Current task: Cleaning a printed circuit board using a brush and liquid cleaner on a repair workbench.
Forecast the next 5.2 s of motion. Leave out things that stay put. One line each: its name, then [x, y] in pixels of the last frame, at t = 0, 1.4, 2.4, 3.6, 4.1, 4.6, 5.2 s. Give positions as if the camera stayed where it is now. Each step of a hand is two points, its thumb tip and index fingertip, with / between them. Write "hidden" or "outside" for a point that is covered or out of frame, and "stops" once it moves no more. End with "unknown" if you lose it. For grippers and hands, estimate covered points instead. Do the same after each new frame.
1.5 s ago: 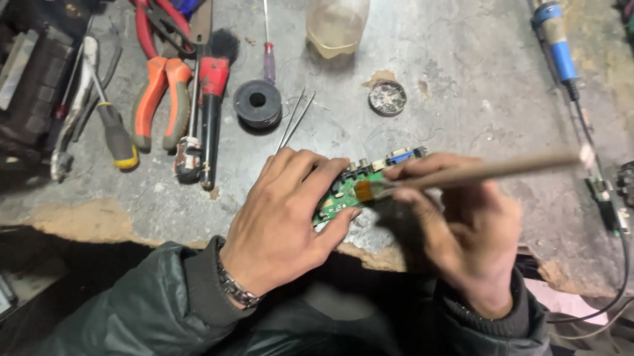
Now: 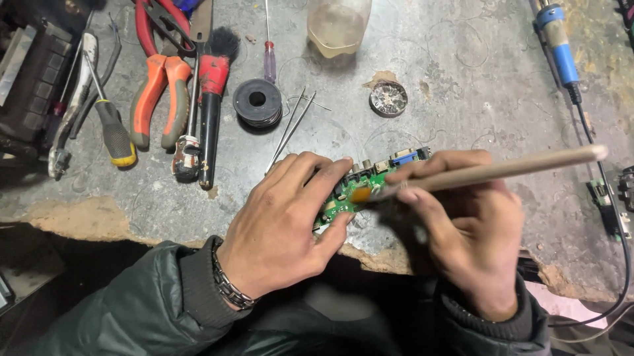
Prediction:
long-handled paintbrush with orange bristles: [475, 174] [459, 220] [481, 202] [459, 231] [461, 224] [455, 234] [471, 218]
green printed circuit board: [361, 188] [364, 188] [365, 188] [370, 185] [371, 186] [372, 186] [377, 184]
left hand: [346, 214]/[349, 161] [338, 216]/[351, 162] [340, 218]/[352, 160] [346, 215]/[352, 165] [341, 212]/[353, 171] [328, 219]/[358, 169] [344, 215]/[362, 170]
right hand: [403, 189]/[425, 170] [388, 232]/[393, 208] [405, 193]/[421, 183] [378, 213]/[373, 226] [384, 230]/[391, 208] [385, 218]/[387, 221] [387, 212]/[401, 211]

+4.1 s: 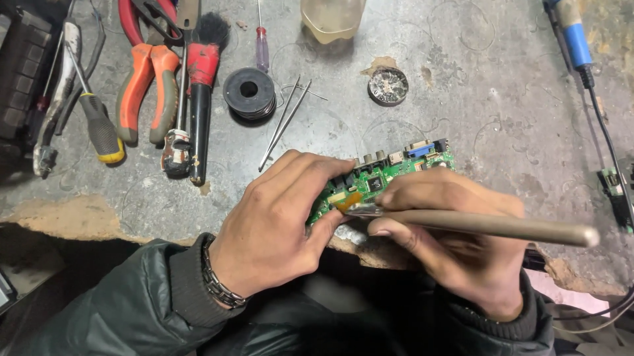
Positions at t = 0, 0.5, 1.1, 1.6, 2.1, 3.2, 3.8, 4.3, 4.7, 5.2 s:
long-handled paintbrush with orange bristles: [466, 222] [459, 233] [476, 215] [487, 186] [554, 191] [519, 185] [518, 203] [553, 210] [526, 198] [514, 231]
left hand: [339, 209]/[351, 166] [325, 217]/[356, 164] [342, 212]/[360, 165] [342, 208]/[359, 164] [346, 210]/[358, 165] [348, 205]/[360, 159] stops
right hand: [384, 228]/[391, 204] [385, 217]/[386, 219] [387, 209]/[401, 208] [402, 193]/[417, 186] [474, 182]/[486, 172] [435, 207]/[444, 193] [444, 196]/[448, 181] [464, 176]/[473, 183] [444, 180]/[455, 180] [426, 225]/[436, 208]

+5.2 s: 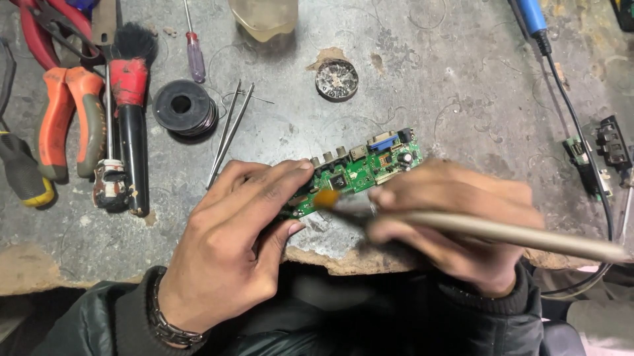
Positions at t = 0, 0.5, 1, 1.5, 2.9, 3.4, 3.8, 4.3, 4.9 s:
long-handled paintbrush with orange bristles: [470, 226] [442, 241] [465, 230] [469, 216] [479, 183] [496, 162] [440, 110] [457, 123] [451, 110]
left hand: [298, 216]/[309, 168] [297, 215]/[308, 170] [289, 213]/[307, 170] [293, 214]/[304, 169] [291, 213]/[310, 171] [279, 215]/[312, 166] stops
right hand: [382, 229]/[390, 210] [355, 238]/[359, 212] [367, 218]/[385, 195] [376, 210]/[387, 192] [402, 189]/[416, 160] [437, 187]/[468, 158] [382, 146]/[388, 120] [400, 159]/[393, 148] [398, 159]/[397, 138]

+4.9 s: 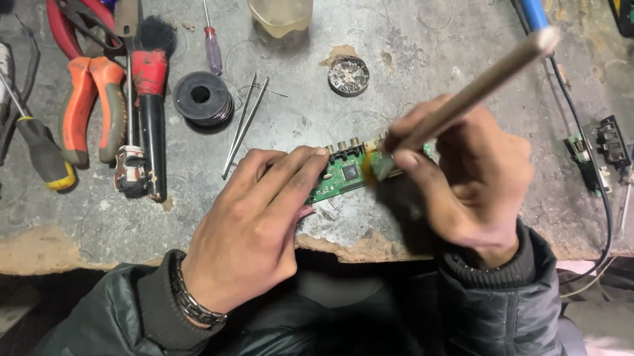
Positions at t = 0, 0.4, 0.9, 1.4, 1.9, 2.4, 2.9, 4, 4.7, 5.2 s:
long-handled paintbrush with orange bristles: [461, 103] [458, 105] [460, 111] [486, 124] [477, 144] [467, 153] [455, 143] [467, 162] [481, 155] [459, 168]
right hand: [409, 150]/[408, 130] [408, 150]/[405, 131] [404, 144]/[403, 134] [407, 148]/[428, 125] [405, 156]/[423, 154] [387, 165]/[401, 159] [379, 172]/[390, 161] [383, 188]/[396, 178] [396, 169]/[409, 167] [388, 179]/[394, 182]

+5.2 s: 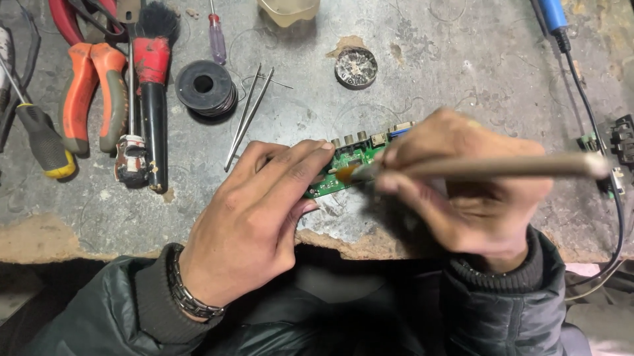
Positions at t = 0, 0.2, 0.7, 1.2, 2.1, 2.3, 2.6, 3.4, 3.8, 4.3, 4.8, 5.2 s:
long-handled paintbrush with orange bristles: [472, 166] [509, 155] [501, 151] [498, 146] [475, 151] [479, 144] [454, 172] [476, 155] [459, 189] [465, 182] [477, 176] [477, 157]
left hand: [302, 197]/[329, 148] [303, 198]/[329, 150] [307, 197]/[324, 145] [325, 202]/[309, 154] stops
right hand: [396, 176]/[403, 179] [442, 141]/[508, 138] [427, 137]/[460, 141] [407, 142]/[434, 146] [394, 175]/[406, 165] [405, 159]/[423, 155] [382, 196]/[390, 170] [406, 155]/[455, 143] [373, 177]/[393, 172] [396, 173]/[401, 180] [393, 161]/[410, 174] [435, 154]/[470, 134]

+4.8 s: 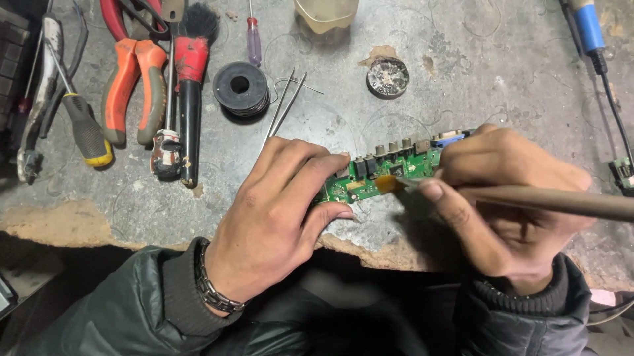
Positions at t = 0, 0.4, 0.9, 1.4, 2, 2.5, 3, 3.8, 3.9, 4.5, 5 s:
long-handled paintbrush with orange bristles: [511, 195] [512, 176] [521, 175] [504, 170] [515, 170] [503, 176] [499, 184] [510, 169] [520, 171] [510, 192] [484, 200]
left hand: [355, 206]/[344, 160] [355, 206]/[343, 158] [351, 206]/[341, 151] [356, 209]/[342, 163] [355, 205]/[343, 164] [356, 207]/[343, 163] [356, 206]/[342, 162] [353, 207]/[345, 161] [352, 202]/[346, 159] [340, 195]/[345, 156] [342, 194]/[348, 154]
right hand: [424, 174]/[440, 187] [468, 169]/[506, 153] [477, 157]/[530, 158] [430, 174]/[530, 173] [478, 167]/[500, 169] [428, 193]/[525, 150] [408, 203]/[434, 189] [437, 164]/[461, 167] [471, 149]/[490, 162] [446, 180]/[448, 185] [418, 202]/[420, 186]

